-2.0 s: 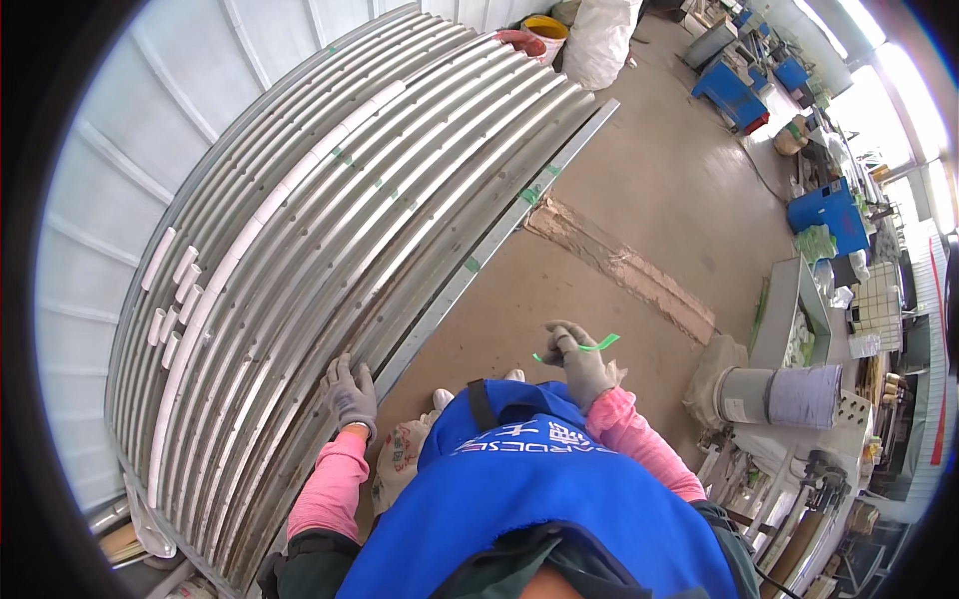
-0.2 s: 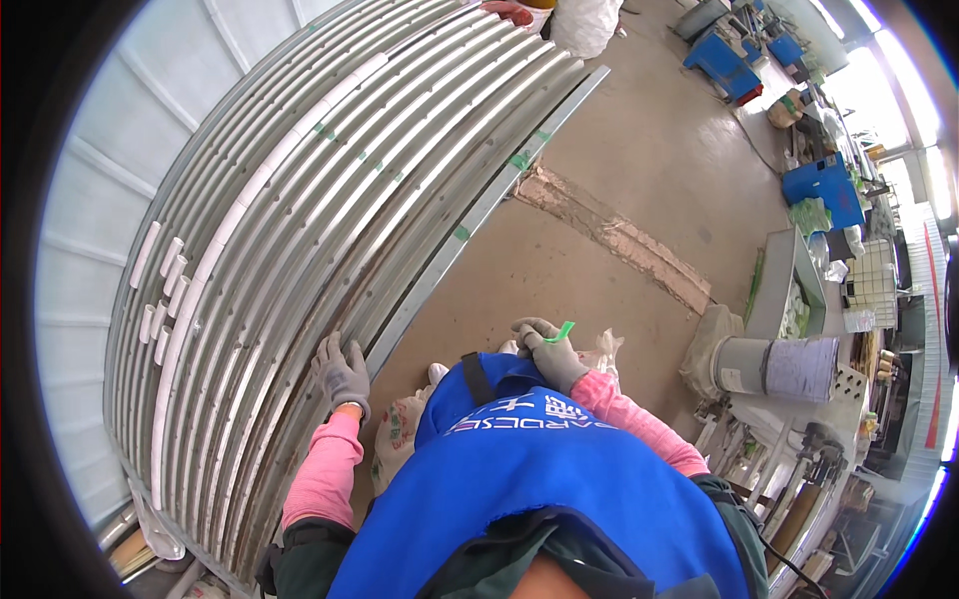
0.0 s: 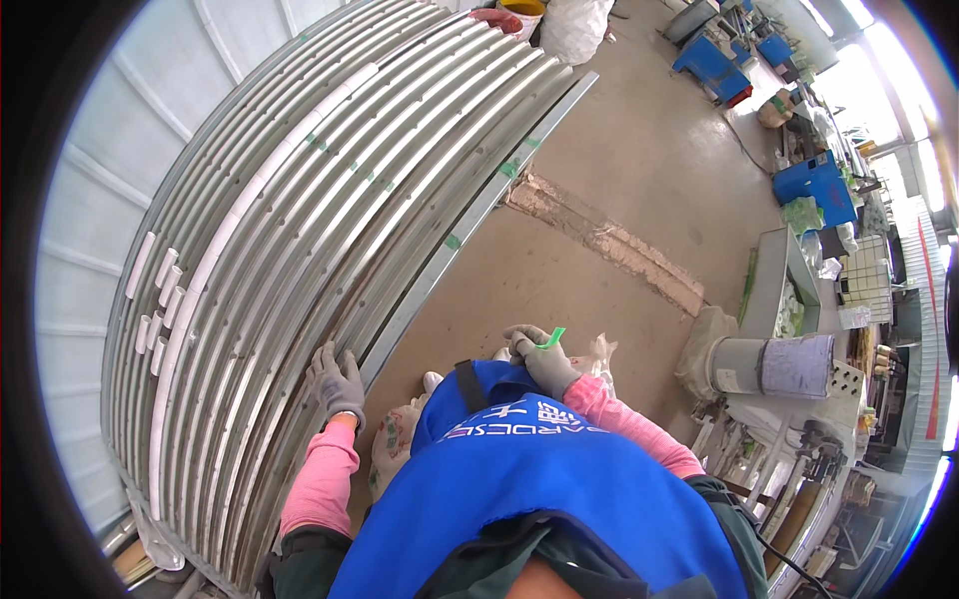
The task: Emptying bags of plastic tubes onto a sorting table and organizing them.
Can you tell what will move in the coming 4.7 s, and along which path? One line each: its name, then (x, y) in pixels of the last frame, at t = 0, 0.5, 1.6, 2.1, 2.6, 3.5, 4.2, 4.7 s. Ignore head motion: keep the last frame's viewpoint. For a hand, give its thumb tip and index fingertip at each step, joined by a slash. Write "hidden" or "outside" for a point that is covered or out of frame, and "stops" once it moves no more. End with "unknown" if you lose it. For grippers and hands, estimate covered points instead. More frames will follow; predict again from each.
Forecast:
green plastic tie strip: (550, 341) (547, 344) (460, 529) (239, 479) (396, 412) (577, 319) (550, 353) (552, 340)
right hand: (514, 333)/(504, 335) (514, 335)/(504, 337) (436, 579)/(395, 572) outside outside/(308, 573) (575, 302)/(549, 312) (509, 340)/(496, 357) (519, 322)/(502, 339)

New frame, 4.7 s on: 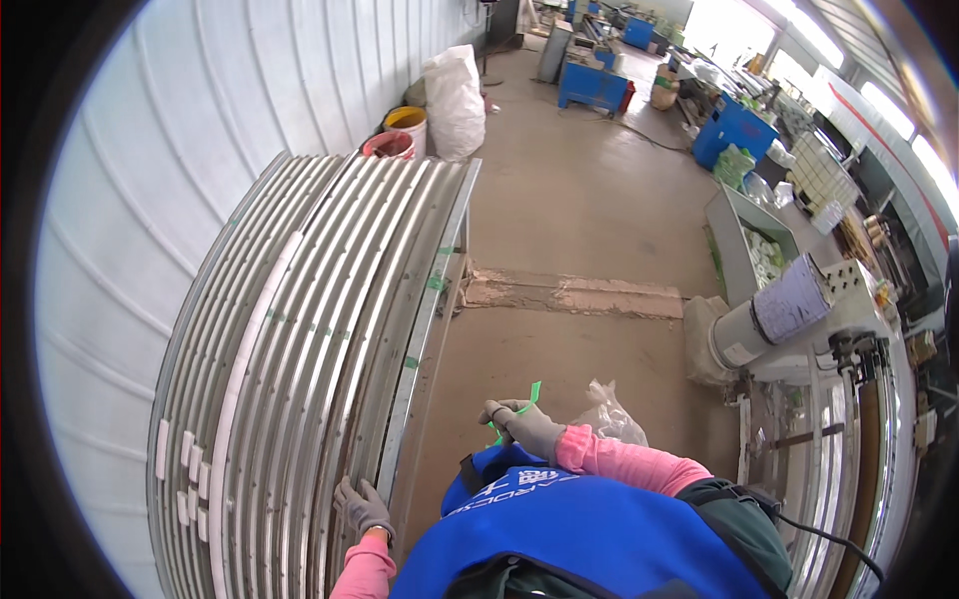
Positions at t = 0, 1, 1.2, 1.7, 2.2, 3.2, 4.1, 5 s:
green plastic tie strip: (523, 409) (552, 395) (555, 405) (552, 407) stops
right hand: (487, 406)/(481, 425) (521, 389)/(511, 393) (525, 399)/(515, 404) (522, 402)/(513, 409) (518, 401)/(509, 408) (516, 401)/(507, 411) stops

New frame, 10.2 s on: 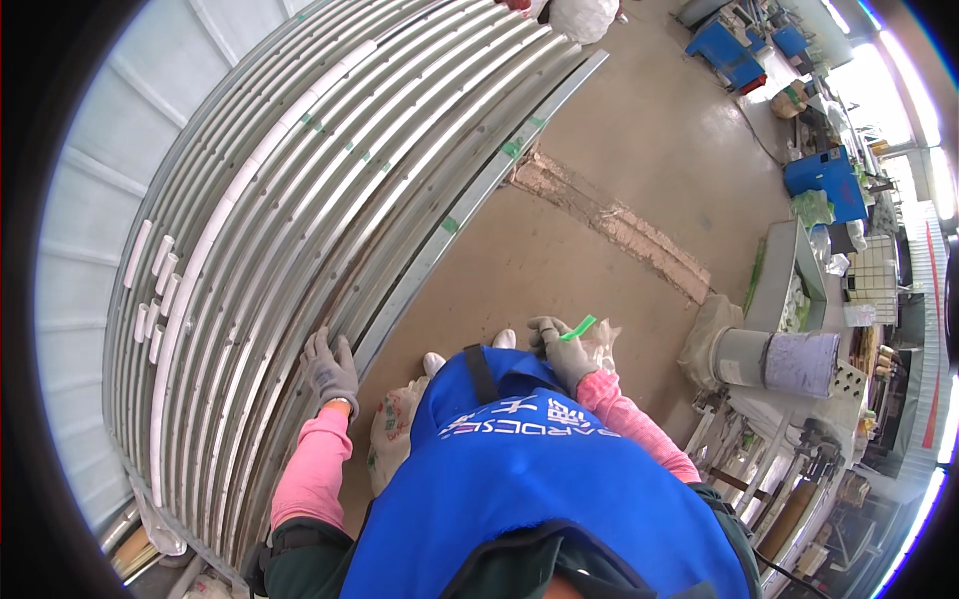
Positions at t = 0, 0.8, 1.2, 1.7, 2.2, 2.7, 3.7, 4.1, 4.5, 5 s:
green plastic tie strip: (574, 332) (556, 329) (556, 329) (556, 332) (557, 331) (555, 326) (552, 331) (552, 330) (554, 328) (564, 331)

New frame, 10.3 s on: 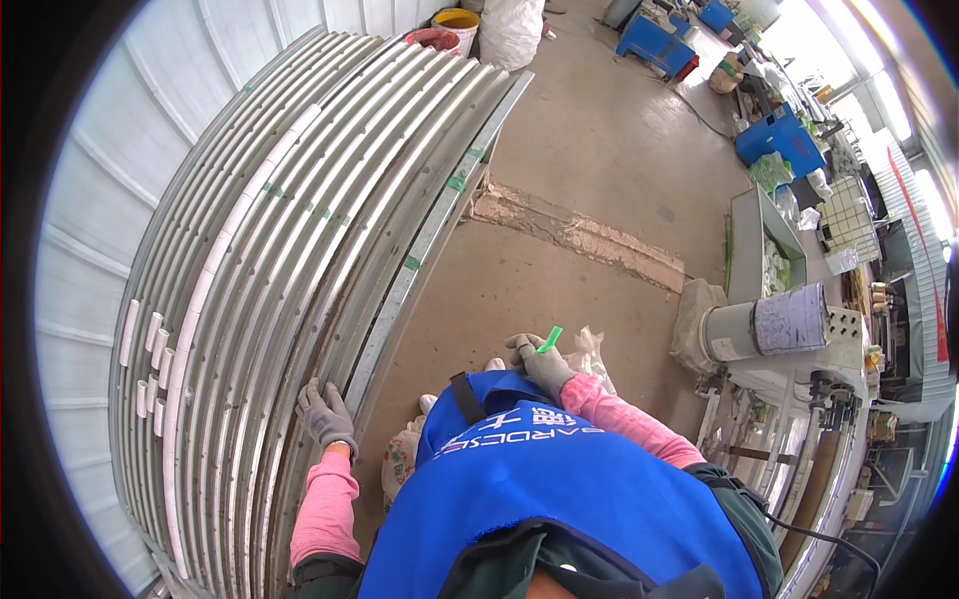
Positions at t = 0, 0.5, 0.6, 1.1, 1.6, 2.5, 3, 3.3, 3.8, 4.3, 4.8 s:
green plastic tie strip: (547, 344) (548, 345) (548, 345) (548, 345) (548, 345) (539, 339) (490, 187) (368, 292) (292, 209) (290, 88) (349, 375)
right hand: (517, 338)/(507, 346) (517, 339)/(507, 346) (518, 339)/(507, 346) (518, 340)/(507, 347) (519, 340)/(508, 346) (508, 334)/(498, 342) (474, 160)/(447, 174) (350, 293)/(354, 319) (263, 195)/(262, 234) (265, 85)/(258, 103) (348, 396)/(388, 393)

